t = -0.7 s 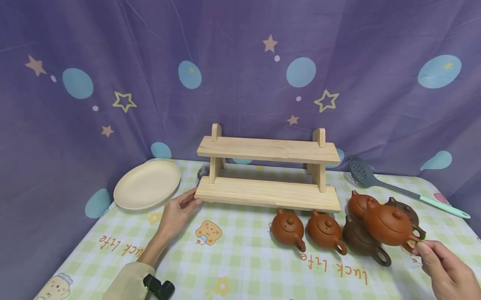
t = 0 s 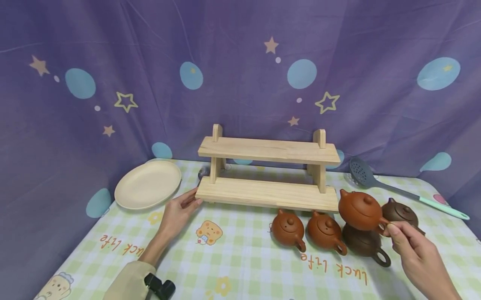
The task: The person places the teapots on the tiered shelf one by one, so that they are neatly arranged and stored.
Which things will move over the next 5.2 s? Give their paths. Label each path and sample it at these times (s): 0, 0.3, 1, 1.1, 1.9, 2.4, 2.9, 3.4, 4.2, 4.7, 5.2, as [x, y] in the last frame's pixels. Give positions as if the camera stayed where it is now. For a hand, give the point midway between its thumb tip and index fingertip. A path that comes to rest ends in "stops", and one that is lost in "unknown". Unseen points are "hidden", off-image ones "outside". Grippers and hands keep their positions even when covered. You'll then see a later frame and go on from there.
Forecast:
red-brown clay teapot: [362, 211] [350, 205] [329, 193] [326, 192] [306, 182] [295, 176] [286, 170] [278, 164] [262, 154] [254, 150] [246, 147]
right hand: [381, 230] [370, 223] [346, 209] [343, 207] [321, 195] [309, 188] [300, 181] [291, 175] [275, 164] [264, 159] [256, 155]

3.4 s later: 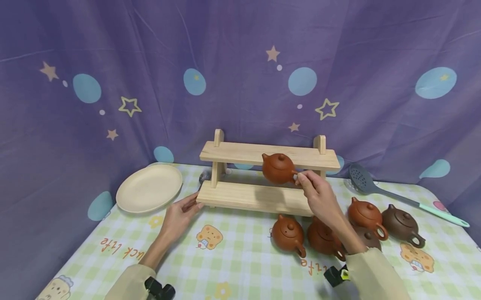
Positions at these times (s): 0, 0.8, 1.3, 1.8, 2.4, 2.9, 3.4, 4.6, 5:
red-brown clay teapot: [279, 168] [263, 158] [255, 154] [248, 151] [243, 147] stops
right hand: [291, 179] [275, 168] [265, 163] [257, 159] [251, 156] [249, 153] [248, 152] [274, 160] [289, 169]

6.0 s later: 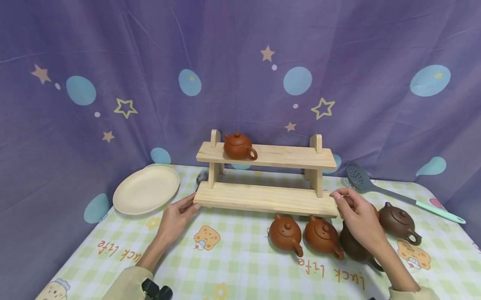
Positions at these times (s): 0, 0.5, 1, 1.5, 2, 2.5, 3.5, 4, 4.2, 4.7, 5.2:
dark brown clay teapot: [355, 247] [355, 247] [355, 247] [355, 247] [355, 247] [355, 247] [358, 239] [359, 239] [359, 240] [360, 238] [358, 235]
right hand: [327, 195] [350, 207] [372, 227] [382, 239] [384, 253] [377, 257] [374, 262] [377, 262] [377, 262] [379, 261] [377, 256]

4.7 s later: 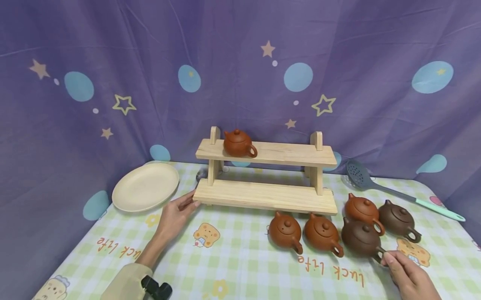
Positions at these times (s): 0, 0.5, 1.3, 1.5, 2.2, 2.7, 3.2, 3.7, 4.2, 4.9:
dark brown clay teapot: [362, 238] [360, 234] [355, 221] [350, 215] [333, 202] [324, 192] [312, 180] [304, 170] [292, 160] [283, 152]
right hand: [378, 258] [377, 253] [374, 240] [369, 234] [350, 218] [340, 208] [327, 195] [317, 183] [304, 172] [292, 162]

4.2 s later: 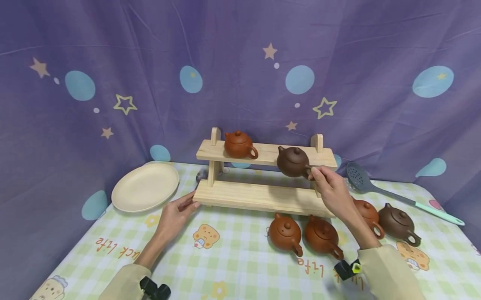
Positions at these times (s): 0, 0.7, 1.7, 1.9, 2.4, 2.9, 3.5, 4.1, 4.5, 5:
dark brown clay teapot: [293, 162] [284, 154] [275, 148] stops
right hand: [305, 174] [293, 164] [283, 156] [281, 156] [279, 155] [284, 153] [300, 164] [317, 188] [326, 200] [336, 213]

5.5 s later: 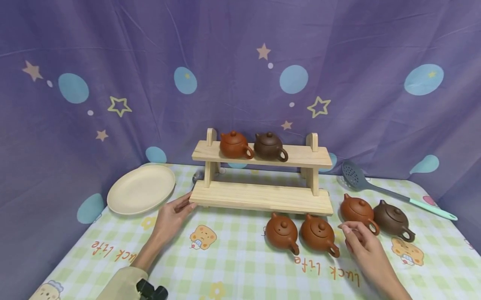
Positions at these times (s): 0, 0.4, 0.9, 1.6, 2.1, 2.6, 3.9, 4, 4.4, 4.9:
red-brown clay teapot: [318, 234] [318, 234] [318, 234] [318, 234] [317, 233] [317, 232] [318, 233] [318, 233] [318, 231] [319, 223]
right hand: [336, 225] [337, 234] [333, 241] [329, 245] [327, 246] [324, 248] [331, 246] [331, 246] [332, 243] [332, 235]

